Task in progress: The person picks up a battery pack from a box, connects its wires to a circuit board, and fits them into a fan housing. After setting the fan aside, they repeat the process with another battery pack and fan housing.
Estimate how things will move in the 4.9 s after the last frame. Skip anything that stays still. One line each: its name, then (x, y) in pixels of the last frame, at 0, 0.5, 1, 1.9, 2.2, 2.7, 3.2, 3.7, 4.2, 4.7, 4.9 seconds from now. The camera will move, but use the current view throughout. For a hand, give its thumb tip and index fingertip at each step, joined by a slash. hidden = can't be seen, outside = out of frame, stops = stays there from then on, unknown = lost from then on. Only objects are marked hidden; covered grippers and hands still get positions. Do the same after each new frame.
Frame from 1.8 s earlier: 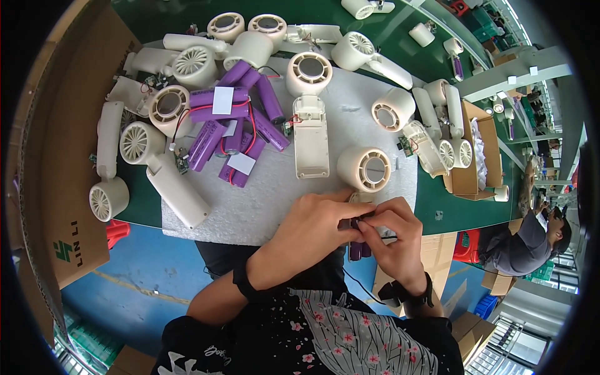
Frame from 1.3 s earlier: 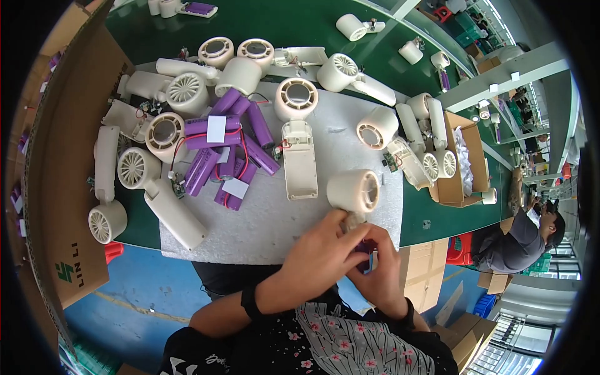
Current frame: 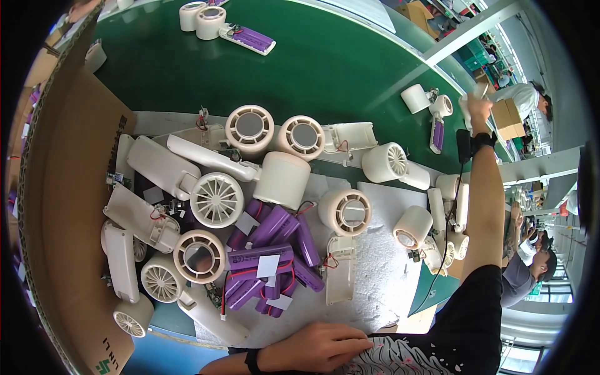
white fan housing: (472, 103) (414, 82) (417, 94) (435, 278) (399, 285) (417, 280) (428, 303) (430, 302) (389, 301) (400, 289) (402, 296)
white fan housing: (418, 97) (429, 111) (430, 144) (420, 235) (378, 252) stops
purple battery pack: (260, 262) (260, 262) (260, 262) (260, 262) (260, 262) (260, 262) (268, 271) (285, 345) (336, 343) (362, 338) (371, 334)
left hand: (357, 354)/(373, 344) (356, 350)/(370, 343) (361, 344)/(373, 337) (360, 325)/(367, 319) (350, 321)/(355, 315) (282, 270)/(292, 250) (270, 266)/(271, 249) (284, 328)/(258, 325) (326, 334)/(303, 303) (353, 337)/(345, 307) (361, 334)/(358, 313)
right hand: (469, 94)/(481, 102) (413, 91)/(421, 93) (415, 92)/(419, 100) (431, 278)/(425, 227) (395, 288)/(385, 239) (425, 275)/(412, 238) (442, 306)/(416, 274) (441, 331)/(420, 283) (411, 307)/(406, 267) (402, 286)/(424, 259) (411, 305)/(426, 284)

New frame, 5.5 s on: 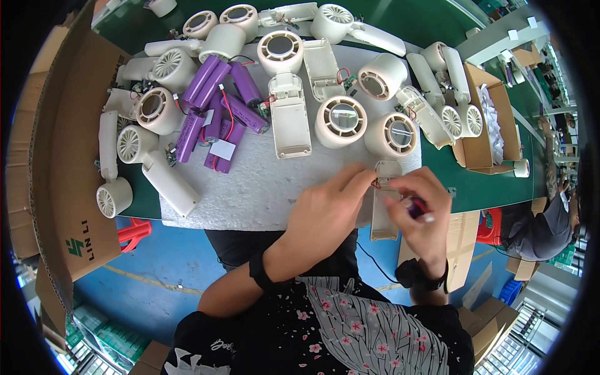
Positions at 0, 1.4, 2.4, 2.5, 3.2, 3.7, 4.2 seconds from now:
purple battery pack: (415, 206) (394, 207) (399, 211) (405, 210) (413, 203) stops
left hand: (357, 195)/(368, 175) (356, 197)/(373, 190) (373, 205)/(393, 172) (371, 205)/(392, 171) (370, 202)/(385, 176) (377, 203)/(387, 177) (376, 200)/(387, 178)
right hand: (395, 195)/(394, 187) (379, 202)/(379, 193) (388, 208)/(387, 192) (391, 208)/(391, 191) (390, 199)/(393, 185) (389, 201)/(391, 186) (395, 199)/(398, 185)

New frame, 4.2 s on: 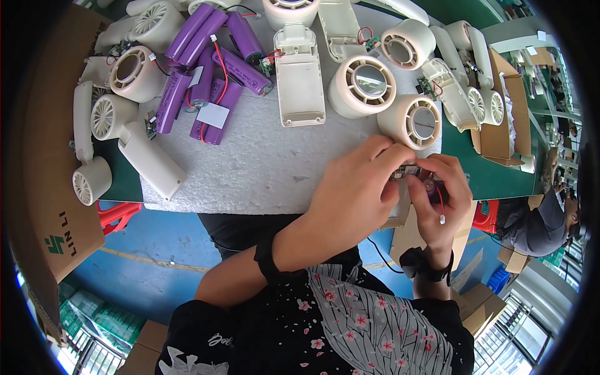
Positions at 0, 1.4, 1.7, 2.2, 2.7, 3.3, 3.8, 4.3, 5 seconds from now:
purple battery pack: (434, 190) (429, 190) (436, 207) hidden hidden hidden hidden hidden (414, 210)
left hand: (392, 181)/(407, 157) (395, 180)/(416, 171) (394, 184)/(414, 170) (409, 191)/(412, 172) (405, 189)/(414, 173) (396, 187)/(414, 173) (397, 188)/(416, 172) (398, 187)/(416, 172) (388, 189)/(416, 172)
right hand: (411, 181)/(417, 166) (442, 171)/(428, 167) (443, 178)/(424, 188) (413, 193)/(415, 190) (411, 193)/(413, 185) (401, 197)/(403, 188) (401, 198)/(402, 190) (402, 196)/(404, 189) (403, 197)/(407, 185)

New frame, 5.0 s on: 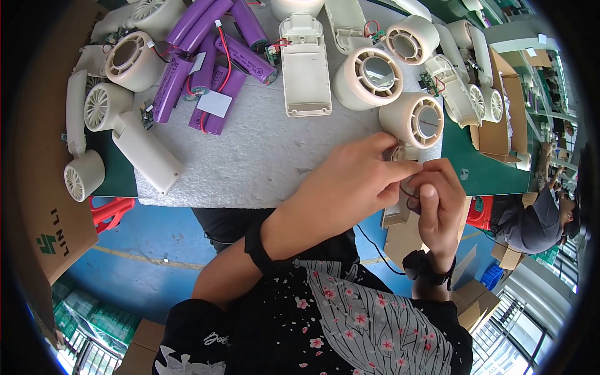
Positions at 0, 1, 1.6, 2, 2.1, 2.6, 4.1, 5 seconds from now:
purple battery pack: (415, 204) (427, 189) (429, 185) (428, 179) (424, 178) (408, 179) (415, 176) (412, 227)
left hand: (390, 183)/(418, 166) (385, 184)/(421, 163) (394, 183)/(418, 166) (393, 182)/(416, 167) (391, 181)/(414, 166) (385, 182)/(410, 169) (384, 173)/(406, 160) (390, 188)/(411, 165)
right hand: (404, 191)/(408, 180) (407, 182)/(414, 158) (418, 198)/(433, 155) (437, 191)/(445, 180) (438, 189)/(445, 180) (429, 193)/(431, 184) (512, 153)/(524, 137) (428, 270)/(421, 182)

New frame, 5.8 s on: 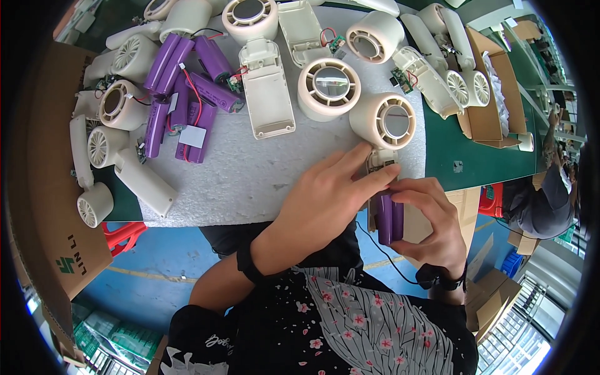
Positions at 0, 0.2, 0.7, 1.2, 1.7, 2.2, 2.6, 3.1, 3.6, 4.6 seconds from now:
white fan housing: (382, 150) (383, 151) (387, 154) (392, 157) (388, 150) (408, 154) outside outside hidden hidden
purple battery pack: (390, 217) (385, 216) (387, 215) (383, 221) (378, 202) (417, 200) (442, 93) (441, 7) hidden hidden
left hand: (364, 193)/(390, 167) (366, 191)/(391, 168) (368, 195)/(394, 170) (380, 213)/(399, 171) (382, 205)/(395, 166) (404, 216)/(416, 176) (350, 212)/(355, 196) (355, 223)/(362, 210) (356, 222)/(363, 207) (366, 216)/(366, 204)
right hand: (391, 242)/(392, 196) (388, 235)/(389, 195) (383, 234)/(392, 207) (383, 227)/(390, 188) (377, 233)/(386, 192) (388, 224)/(413, 179) outside outside outside outside

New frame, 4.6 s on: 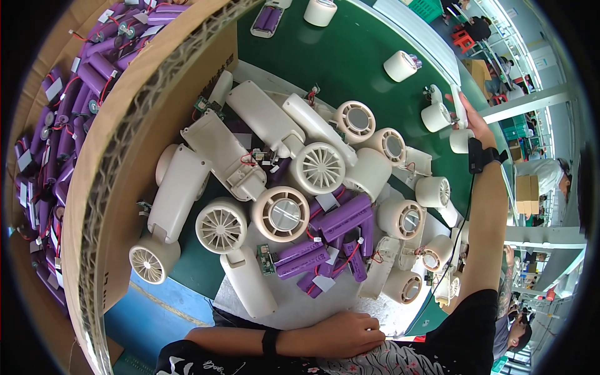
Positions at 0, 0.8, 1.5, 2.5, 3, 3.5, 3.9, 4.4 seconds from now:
white fan housing: (460, 124) (520, 194) (447, 273) (453, 317) (402, 308) (412, 315) stops
white fan housing: (435, 111) (501, 180) (422, 257) (409, 267) stops
purple battery pack: (301, 260) (301, 260) (310, 240) (322, 305) (388, 329) (392, 340) (396, 343) (396, 346)
left hand: (377, 346)/(379, 339) (361, 332)/(376, 328) (289, 255)/(306, 235) (311, 328)/(302, 277) (368, 340)/(390, 317) (380, 349)/(398, 332) (383, 353)/(400, 339) (374, 354)/(397, 342)
right hand: (459, 93)/(446, 98) (535, 146)/(512, 148) (472, 222)/(438, 228) (474, 311)/(466, 287) (390, 331)/(387, 327) (390, 347)/(410, 333) (390, 347)/(412, 336) (394, 350)/(412, 338)

